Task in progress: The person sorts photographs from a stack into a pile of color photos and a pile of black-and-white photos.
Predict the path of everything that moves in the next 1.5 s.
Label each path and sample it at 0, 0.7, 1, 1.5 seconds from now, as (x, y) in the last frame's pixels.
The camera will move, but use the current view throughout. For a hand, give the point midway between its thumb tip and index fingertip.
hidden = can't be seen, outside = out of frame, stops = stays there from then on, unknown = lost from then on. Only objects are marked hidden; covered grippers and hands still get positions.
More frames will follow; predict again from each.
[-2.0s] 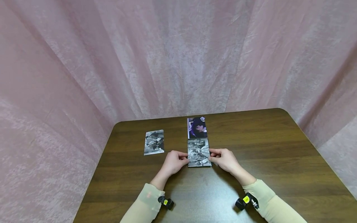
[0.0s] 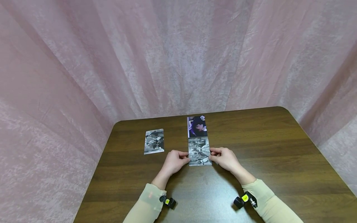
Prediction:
left hand: (188, 157) (188, 157) (186, 156) (174, 155)
right hand: (208, 153) (208, 152) (208, 151) (202, 147)

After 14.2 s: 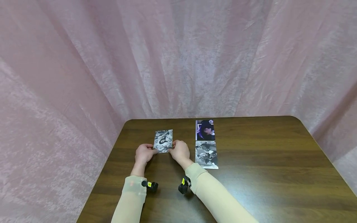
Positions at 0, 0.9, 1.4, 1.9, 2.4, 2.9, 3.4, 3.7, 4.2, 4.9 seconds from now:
right hand: (169, 147) (170, 146) (170, 146) (170, 146) (170, 146) (169, 147) (170, 147) (170, 145) (171, 144) (177, 142)

